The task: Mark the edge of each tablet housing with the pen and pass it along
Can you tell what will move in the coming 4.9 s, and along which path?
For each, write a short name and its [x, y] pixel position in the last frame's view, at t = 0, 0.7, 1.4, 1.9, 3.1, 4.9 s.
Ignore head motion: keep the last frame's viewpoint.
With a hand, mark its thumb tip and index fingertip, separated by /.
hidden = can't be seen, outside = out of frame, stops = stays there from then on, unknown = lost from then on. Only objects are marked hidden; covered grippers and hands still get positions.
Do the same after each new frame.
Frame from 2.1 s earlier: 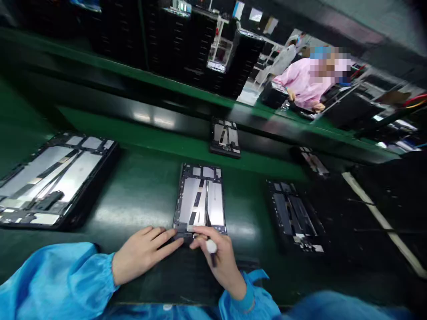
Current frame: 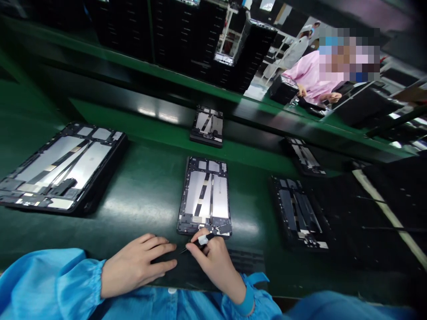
black pen-like tool with white band: [202, 242] [215, 207] [206, 205] [206, 205] [221, 216] hidden
open black tablet housing: [207, 125] [207, 125] [207, 125] [207, 125] [207, 125] [153, 103]
left hand: [167, 264]/[178, 263] [173, 237]/[181, 235] [172, 232]/[181, 231] [171, 232]/[182, 231] [168, 232]/[187, 229] [153, 97]/[149, 96]
right hand: [186, 244]/[187, 248] [199, 209]/[204, 214] [189, 209]/[195, 214] [189, 209]/[195, 214] [207, 215]/[210, 220] unknown

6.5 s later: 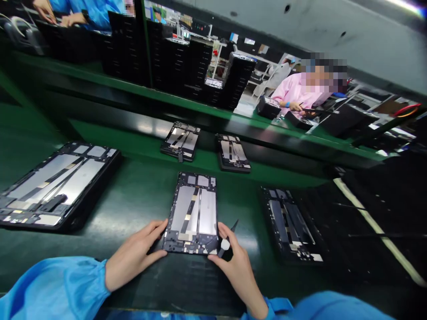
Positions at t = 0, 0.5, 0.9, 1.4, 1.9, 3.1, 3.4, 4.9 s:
black pen-like tool with white band: [226, 243] [208, 247] [195, 246] [196, 247] [190, 249] [205, 259] [216, 257] [200, 255]
left hand: [163, 246]/[172, 219] [176, 237]/[177, 238] [175, 236]/[179, 237] [176, 238]/[175, 245] [161, 248]/[176, 245] [156, 248]/[178, 244] [156, 248]/[177, 245] [152, 291]/[165, 292]
right hand: [213, 254]/[218, 224] [199, 240]/[196, 227] [185, 239]/[180, 232] [183, 242]/[179, 234] [184, 243]/[175, 235] [192, 252]/[188, 251] [202, 251]/[198, 251] [181, 256]/[186, 263]

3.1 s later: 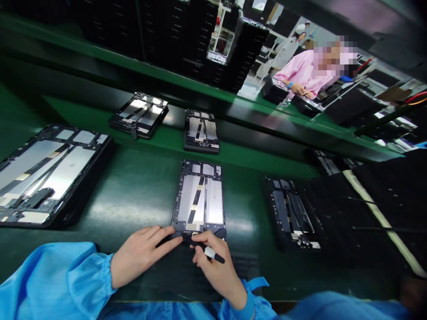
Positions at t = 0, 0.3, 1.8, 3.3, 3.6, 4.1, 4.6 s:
black pen-like tool with white band: [209, 252] [221, 249] [205, 249] [201, 213] [200, 213] [201, 212] [216, 216]
left hand: [158, 242]/[181, 237] [158, 241]/[180, 237] [156, 284]/[170, 283] [159, 247]/[174, 241] [159, 247]/[174, 241] [159, 250]/[175, 243] [160, 243]/[179, 239]
right hand: [196, 246]/[192, 244] [207, 244]/[203, 244] [186, 250]/[191, 256] [181, 219]/[190, 223] [180, 218]/[188, 224] [181, 218]/[189, 223] [198, 218]/[203, 223]

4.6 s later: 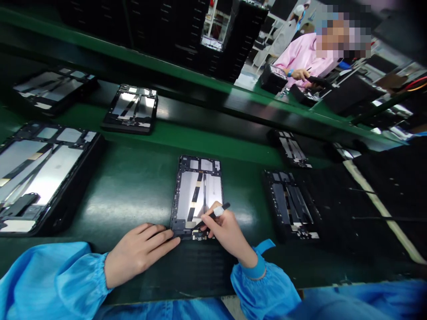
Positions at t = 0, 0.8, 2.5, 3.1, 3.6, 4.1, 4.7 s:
black pen-like tool with white band: [216, 212] [215, 218] hidden [223, 207] [221, 220] [226, 216] [214, 272]
open black tablet housing: [132, 108] [132, 108] [85, 81] [156, 149] [199, 190] [199, 191] [200, 196]
left hand: [159, 244]/[178, 238] [159, 241]/[181, 236] [93, 86]/[82, 83] unknown

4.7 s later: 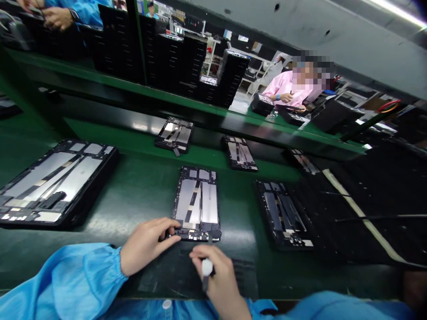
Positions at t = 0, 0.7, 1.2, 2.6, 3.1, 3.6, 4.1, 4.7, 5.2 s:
black pen-like tool with white band: [207, 269] [194, 236] [193, 237] [205, 245] [215, 246] [203, 248] [191, 258] [213, 224] [199, 210]
left hand: [176, 234]/[178, 229] [176, 230]/[180, 230] [175, 232]/[175, 239] [157, 237]/[177, 235] [156, 240]/[176, 236] [158, 242]/[173, 238] [152, 286]/[167, 284] [157, 271]/[170, 273] [161, 240]/[172, 237]
right hand: [199, 258]/[192, 254] [184, 234]/[180, 227] [183, 236]/[178, 229] [192, 237]/[186, 237] [199, 237]/[192, 238] [188, 245]/[186, 243] [173, 264]/[178, 265] [193, 225]/[200, 233] [180, 214]/[190, 219]

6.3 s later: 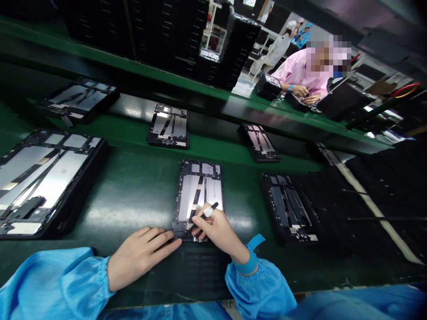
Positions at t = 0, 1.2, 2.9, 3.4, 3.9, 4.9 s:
black pen-like tool with white band: [207, 212] [216, 220] [233, 214] [230, 221] [236, 228] [201, 241]
open black tablet housing: [169, 126] [169, 126] [141, 117] [193, 201] [198, 204] [198, 200]
left hand: [161, 245]/[180, 239] [163, 243]/[185, 237] [125, 105]/[121, 109] [169, 205]/[168, 193] [173, 236]/[176, 210] [180, 238]/[180, 242]
right hand: [189, 217]/[197, 221] [200, 222]/[205, 226] [224, 207]/[214, 202] [217, 224]/[217, 204] [222, 235]/[223, 209] [188, 240]/[183, 231]

